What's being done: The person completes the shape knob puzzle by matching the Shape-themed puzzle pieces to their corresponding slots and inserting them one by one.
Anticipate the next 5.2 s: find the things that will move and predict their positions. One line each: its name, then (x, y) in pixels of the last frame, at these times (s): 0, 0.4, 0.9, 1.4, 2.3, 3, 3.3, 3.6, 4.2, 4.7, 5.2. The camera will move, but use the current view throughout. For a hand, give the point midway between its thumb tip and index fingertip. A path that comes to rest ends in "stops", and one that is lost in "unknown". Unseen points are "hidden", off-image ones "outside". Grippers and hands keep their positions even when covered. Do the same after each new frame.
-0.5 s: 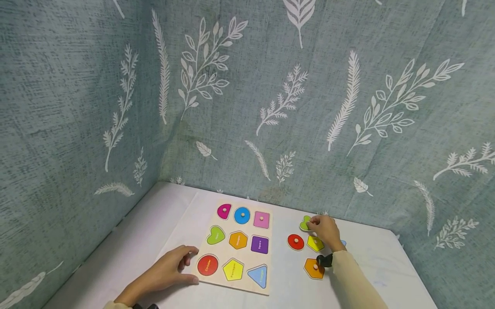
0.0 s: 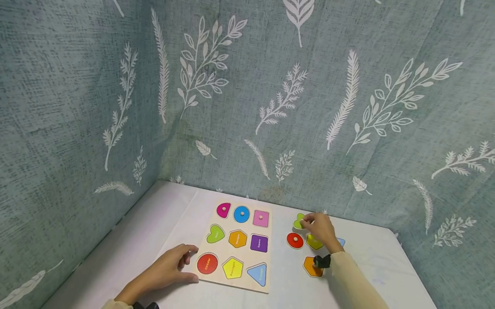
green heart puzzle piece: (301, 222) (292, 222) (281, 224) (265, 225) (233, 231) (218, 234) stops
right hand: (295, 221) (287, 221) (275, 224) (260, 225) (228, 231) (214, 235) (211, 233) (210, 233) (211, 232) (232, 231) (260, 234)

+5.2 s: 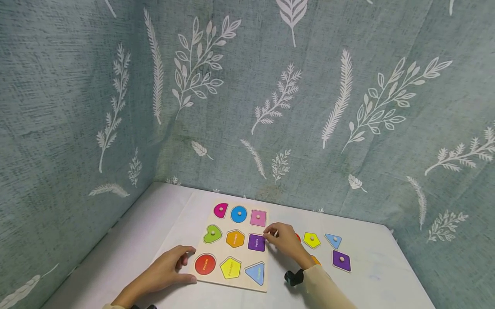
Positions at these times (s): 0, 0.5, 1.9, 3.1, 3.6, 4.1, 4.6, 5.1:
orange hexagon puzzle piece: (315, 261) (315, 261) (312, 264) (297, 257) (288, 252) (273, 246) (259, 243) (247, 241)
right hand: (257, 234) (284, 244) (305, 262) (291, 254) (281, 250) (267, 244) (254, 241) (242, 239)

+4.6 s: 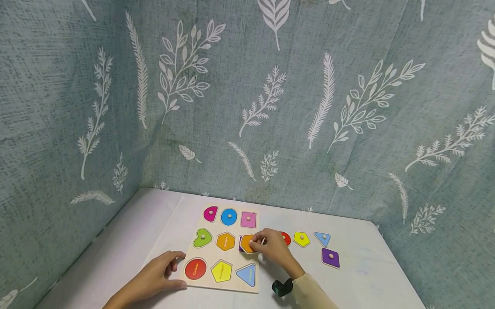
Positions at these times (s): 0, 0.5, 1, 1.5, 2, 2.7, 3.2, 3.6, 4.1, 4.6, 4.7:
orange hexagon puzzle piece: (249, 244) (237, 242) (229, 241) stops
right hand: (245, 242) (233, 241) (224, 239) (220, 240) (220, 240) (236, 235) (265, 234) (288, 238) (310, 246) (325, 252) (326, 254)

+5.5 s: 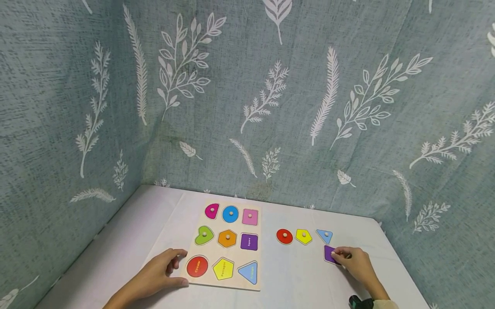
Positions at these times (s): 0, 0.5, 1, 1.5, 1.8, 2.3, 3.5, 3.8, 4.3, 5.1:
purple square puzzle piece: (333, 255) (329, 252) (318, 251) (310, 249) (304, 249) (293, 246) (263, 242) (255, 241) (250, 242) (248, 241)
right hand: (326, 253) (323, 250) (312, 249) (304, 248) (298, 247) (286, 245) (257, 240) (249, 240) (243, 240) (242, 240)

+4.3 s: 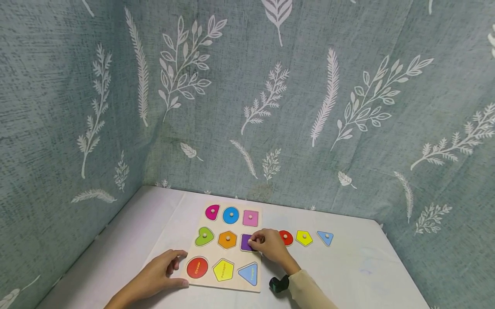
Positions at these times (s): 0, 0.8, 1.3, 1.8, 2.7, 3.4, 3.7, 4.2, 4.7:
red circle puzzle piece: (286, 238) (286, 238) (286, 238) (286, 238) (286, 238) (284, 237) (285, 237) (279, 239) (267, 243)
right hand: (243, 242) (243, 241) (250, 238) (268, 235) (280, 236) (279, 237) (279, 236) (274, 238) (262, 242)

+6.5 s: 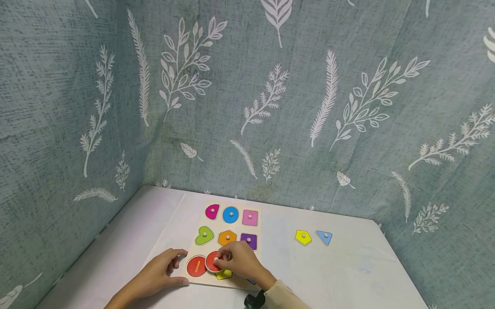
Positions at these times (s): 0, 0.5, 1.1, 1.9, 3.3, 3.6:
red circle puzzle piece: (215, 262) (203, 264) (196, 266) stops
right hand: (210, 261) (199, 263) (191, 266) (196, 262) (270, 233) (284, 233)

